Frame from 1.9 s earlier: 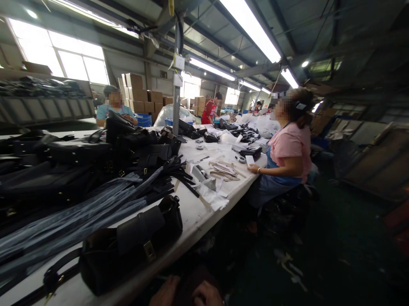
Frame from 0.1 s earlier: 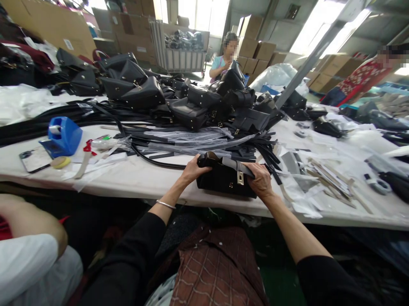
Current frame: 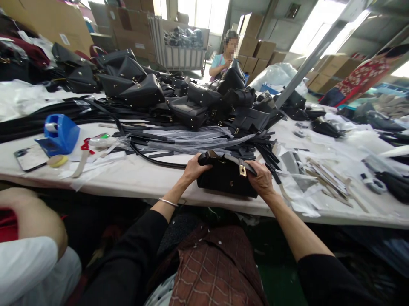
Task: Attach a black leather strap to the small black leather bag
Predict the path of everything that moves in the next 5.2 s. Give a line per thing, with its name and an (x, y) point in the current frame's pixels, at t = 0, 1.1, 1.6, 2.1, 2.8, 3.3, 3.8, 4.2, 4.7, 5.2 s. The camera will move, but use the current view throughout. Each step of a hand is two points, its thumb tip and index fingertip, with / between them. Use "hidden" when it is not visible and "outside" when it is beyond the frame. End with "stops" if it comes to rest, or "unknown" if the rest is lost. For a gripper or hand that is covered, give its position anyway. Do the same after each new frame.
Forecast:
small black leather bag: (227, 176) (227, 192) (229, 187) (227, 187) (223, 181) (222, 184) (222, 182) (223, 182) (232, 185) (232, 185)
black leather strap in clear plastic sleeve: hidden hidden hidden hidden hidden hidden hidden (196, 141) (251, 199) (271, 226)
left hand: (211, 167)/(206, 162) (199, 169)/(197, 171) (191, 164)/(191, 160) (221, 205)/(224, 185) (210, 188)/(208, 175) (193, 160)/(197, 165) (187, 149)/(189, 151) (186, 143)/(187, 141) (240, 212)/(244, 205) (249, 237)/(252, 224)
right hand: (247, 169)/(243, 164) (224, 208)/(223, 187) (225, 205)/(219, 188) (237, 207)/(231, 186) (235, 194)/(232, 178) (240, 196)/(231, 185) (240, 196)/(231, 183) (238, 195)/(232, 182) (268, 174)/(247, 173) (274, 201)/(262, 191)

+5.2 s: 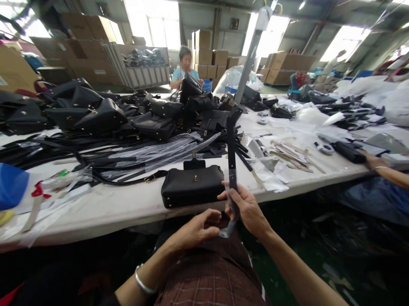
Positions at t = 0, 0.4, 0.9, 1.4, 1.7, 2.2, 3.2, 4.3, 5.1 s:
black leather strap in clear plastic sleeve: (233, 212) (224, 225) (213, 212) (214, 209) (216, 214) (218, 217) (222, 219) (212, 204) hidden
left hand: (219, 230)/(224, 217) (223, 162)/(228, 165) (192, 146)/(197, 148) (169, 144)/(178, 145) (165, 147)/(174, 147) (164, 152)/(174, 151) (201, 180)/(199, 182) (217, 191)/(214, 188) (171, 169)/(172, 169)
right hand: (230, 189)/(224, 183) (222, 187)/(212, 189) (217, 207)/(206, 213) (225, 219)/(218, 231) (230, 228)/(223, 241) (233, 226)/(229, 243) (226, 214)/(219, 223) (212, 198)/(208, 205) (217, 172)/(222, 179)

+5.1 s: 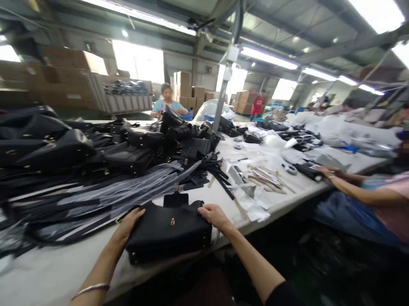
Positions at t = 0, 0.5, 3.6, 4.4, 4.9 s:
small black leather bag: (170, 231) (165, 262) (171, 280) outside outside
black leather strap in clear plastic sleeve: hidden hidden (163, 252) (183, 243) (192, 237)
left hand: (146, 211)/(147, 210) (140, 208)/(148, 203) (156, 243)/(162, 253) (178, 259)/(183, 264) (182, 272)/(180, 279)
right hand: (199, 209)/(205, 218) (198, 270)/(201, 271) (171, 253)/(167, 253) (185, 227)/(185, 231) (221, 186)/(219, 187)

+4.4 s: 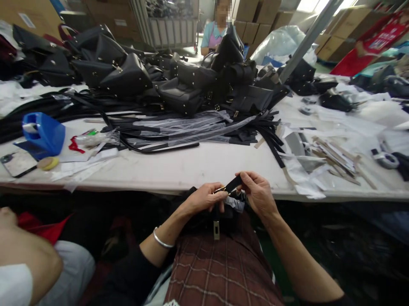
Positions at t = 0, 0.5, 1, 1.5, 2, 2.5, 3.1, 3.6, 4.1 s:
black leather strap in clear plastic sleeve: (234, 184) (247, 184) (240, 187) (242, 189) (238, 192) stops
left hand: (229, 194)/(230, 198) (231, 204)/(227, 206) (232, 201)/(228, 205) (233, 204)/(229, 206) (232, 204)/(229, 203) (232, 201)/(231, 203) (231, 198)/(231, 195) (230, 198)/(230, 189) (230, 196)/(229, 188)
right hand: (241, 173)/(237, 176) (307, 145)/(299, 147) (236, 190)/(233, 192) (262, 178)/(260, 178) (246, 187)/(245, 189) (248, 190)/(246, 191) (238, 193)/(237, 195) (236, 193)/(236, 195) (233, 195)/(233, 197)

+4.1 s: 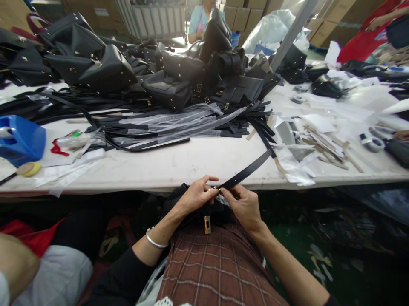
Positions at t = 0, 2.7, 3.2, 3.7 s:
small black leather bag: (203, 215) (221, 208) (221, 208) (211, 206)
black leather strap in clear plastic sleeve: (228, 184) (216, 191) (216, 192) (211, 189)
right hand: (223, 189)/(223, 191) (225, 193)/(231, 194) (219, 193)/(224, 194) (211, 187)/(217, 189)

